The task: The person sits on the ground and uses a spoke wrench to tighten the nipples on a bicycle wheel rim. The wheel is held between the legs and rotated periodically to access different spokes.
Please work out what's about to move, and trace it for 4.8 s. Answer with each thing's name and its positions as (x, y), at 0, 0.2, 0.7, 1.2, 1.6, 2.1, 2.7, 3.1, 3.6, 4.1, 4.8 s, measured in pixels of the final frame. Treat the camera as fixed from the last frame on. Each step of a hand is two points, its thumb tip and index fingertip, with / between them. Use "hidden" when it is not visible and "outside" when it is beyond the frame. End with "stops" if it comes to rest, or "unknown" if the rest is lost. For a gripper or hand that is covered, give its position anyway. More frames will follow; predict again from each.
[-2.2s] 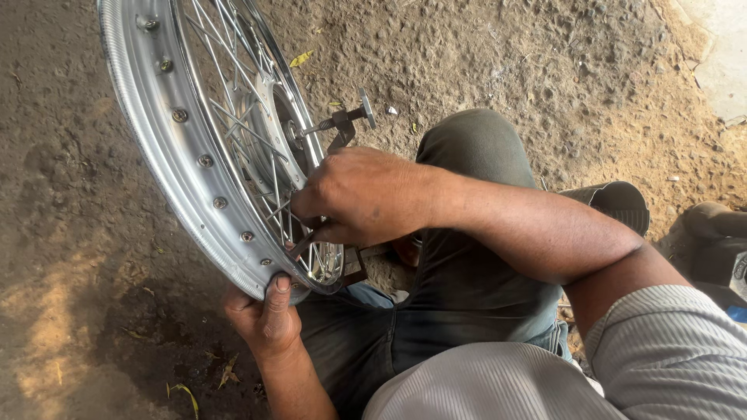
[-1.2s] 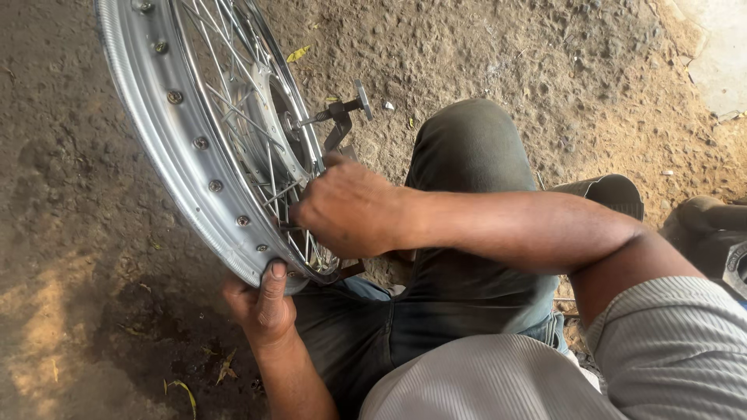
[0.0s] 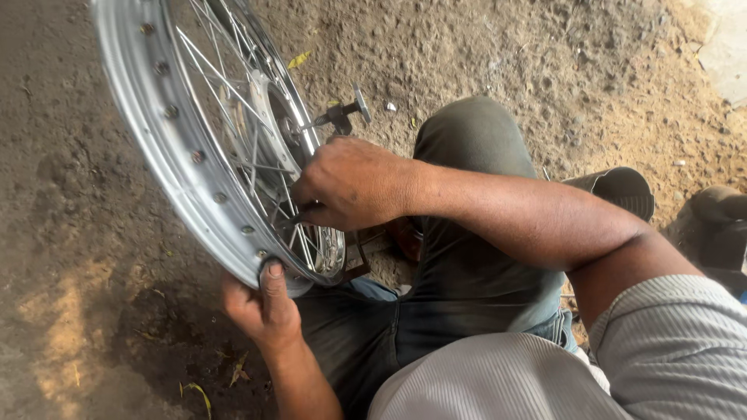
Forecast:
small metal spoke wrench: (299, 217) (295, 216) (294, 205) (280, 171) (279, 180) (285, 204) (294, 215) (274, 164) (305, 233) (297, 222) (280, 207)
left hand: (269, 261)/(252, 238) (260, 260)/(252, 233) (259, 253)/(248, 215) (263, 262)/(264, 233) (262, 261)/(262, 233) (262, 259)/(261, 239) (262, 258)/(255, 230) (259, 259)/(244, 221) (259, 257)/(252, 228) (267, 257)/(220, 223) (271, 258)/(250, 210)
right hand: (304, 224)/(305, 208) (291, 231)/(290, 218) (289, 222)/(296, 210) (274, 197)/(269, 184) (268, 206)/(242, 174) (287, 198)/(279, 178) (300, 211)/(293, 204) (273, 180)/(261, 149) (311, 237)/(317, 222) (317, 230)/(302, 224) (270, 200)/(272, 184)

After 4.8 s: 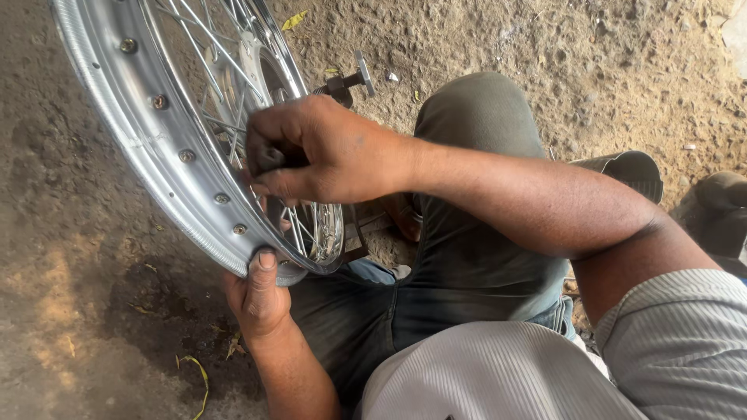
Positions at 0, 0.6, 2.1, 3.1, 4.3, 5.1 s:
small metal spoke wrench: (274, 201) (285, 199) (303, 232) (299, 207) (294, 232) (292, 227)
left hand: (265, 254)/(242, 200) (252, 250)/(247, 222) (239, 238)/(244, 206) (252, 251)/(249, 229) (251, 250)/(244, 228) (245, 253)/(229, 223)
right hand: (263, 193)/(265, 175) (290, 179)/(304, 162) (317, 254)/(339, 225) (294, 216)/(288, 209) (306, 247)/(300, 235) (306, 236)/(291, 225)

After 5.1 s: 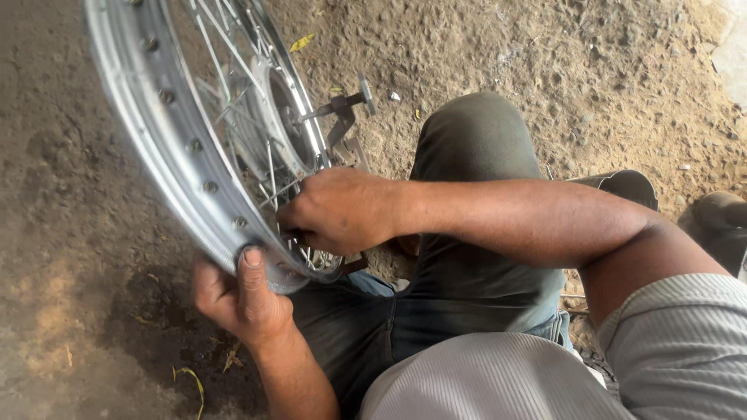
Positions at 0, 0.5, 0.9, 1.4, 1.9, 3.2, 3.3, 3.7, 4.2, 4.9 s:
small metal spoke wrench: (294, 233) (292, 233) (301, 219) (296, 229) (297, 218) (293, 245) (291, 250) (309, 206) (291, 205) (301, 251)
left hand: (248, 256)/(234, 229) (260, 256)/(257, 232) (264, 258)/(263, 226) (265, 261)/(265, 225) (263, 263)/(263, 244) (260, 257)/(259, 234) (254, 251)/(255, 233) (261, 259)/(243, 235) (265, 259)/(233, 205) (254, 258)/(257, 234)
right hand: (307, 243)/(293, 232) (298, 245)/(290, 234) (318, 221)/(326, 218) (313, 233)/(318, 225) (290, 237)/(275, 223) (321, 241)/(326, 239) (315, 244)/(314, 237) (304, 222)/(305, 211) (279, 228)/(269, 215) (312, 261)/(314, 255)

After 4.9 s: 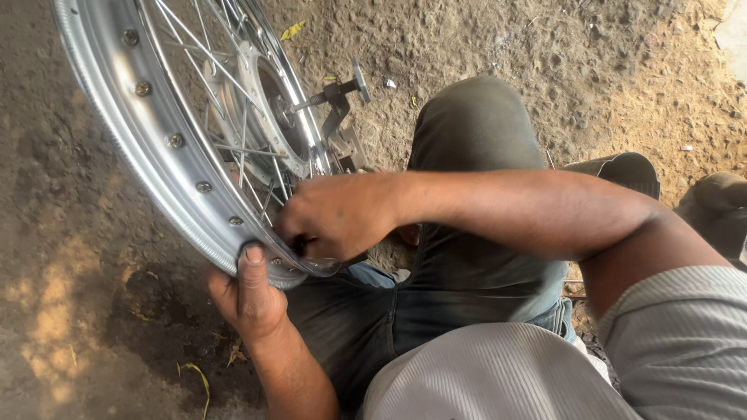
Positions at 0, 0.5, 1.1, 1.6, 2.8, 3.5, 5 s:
small metal spoke wrench: (299, 245) (276, 170) (295, 231) (293, 216) (283, 189) (306, 249) (281, 211)
left hand: (251, 254)/(253, 228) (254, 246)/(256, 224) (260, 263)/(210, 216) (256, 257)/(240, 219) (257, 243)/(257, 217) (251, 244)/(262, 222) (263, 258)/(253, 228)
right hand: (310, 256)/(312, 249) (264, 203)/(259, 188) (312, 244)/(294, 229) (304, 225)/(289, 216) (273, 214)/(260, 206) (317, 283)/(338, 264) (295, 213)/(286, 213)

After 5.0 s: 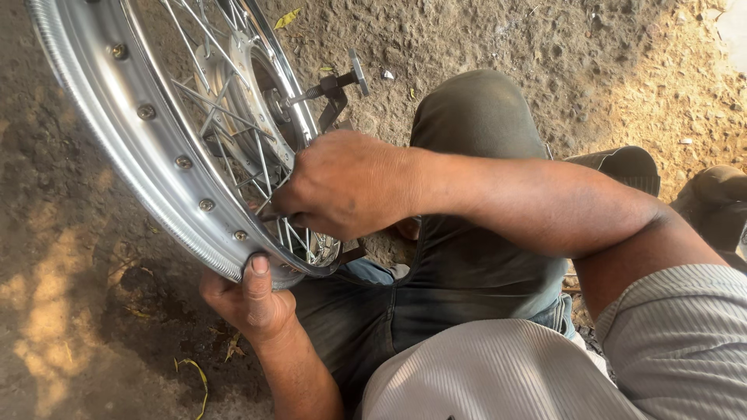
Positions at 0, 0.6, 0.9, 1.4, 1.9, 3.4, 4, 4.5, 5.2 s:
small metal spoke wrench: (275, 213) (276, 211) (276, 201) (277, 209) (289, 224) (288, 216) (287, 210) (291, 212) (287, 229)
left hand: (257, 262)/(247, 230) (258, 257)/(240, 221) (260, 258)/(247, 231) (262, 261)/(254, 233) (254, 260)/(241, 231) (265, 259)/(250, 219) (269, 261)/(247, 212) (270, 258)/(260, 231) (264, 259)/(263, 237)
right hand: (291, 216)/(281, 215) (301, 215)/(308, 205) (268, 216)/(255, 188) (289, 216)/(280, 200) (296, 225)/(295, 218) (298, 219)/(301, 213) (304, 210)/(308, 206) (302, 228)/(296, 210) (297, 240)/(288, 220)

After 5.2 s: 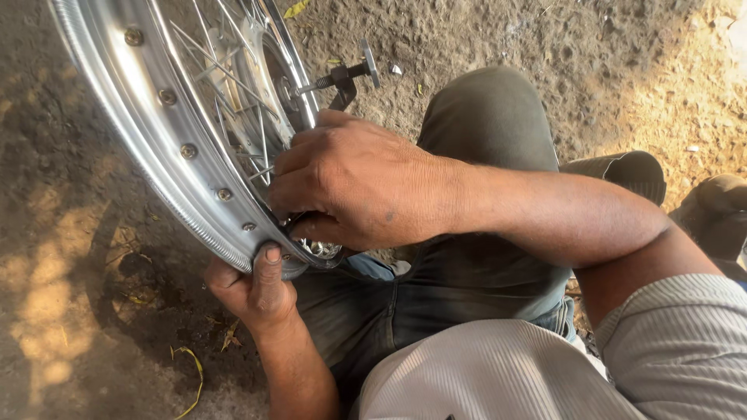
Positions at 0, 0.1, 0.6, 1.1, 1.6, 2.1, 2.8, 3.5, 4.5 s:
small metal spoke wrench: (294, 219) (298, 215) (282, 191) (284, 208) (298, 218) (279, 167) (306, 240) (297, 226) (308, 225)
left hand: (268, 250)/(267, 227) (270, 250)/(264, 223) (254, 248)/(226, 212) (263, 250)/(227, 187) (255, 246)/(247, 203) (258, 241)/(259, 205) (251, 240)/(235, 192) (264, 244)/(228, 176) (261, 239)/(260, 195)
right hand: (303, 231)/(296, 211) (309, 233)/(302, 212) (318, 202)/(327, 191) (289, 220)/(291, 210) (308, 220)/(312, 206) (270, 188)/(263, 175) (319, 255)/(327, 239) (307, 221)/(288, 219) (334, 230)/(345, 214)

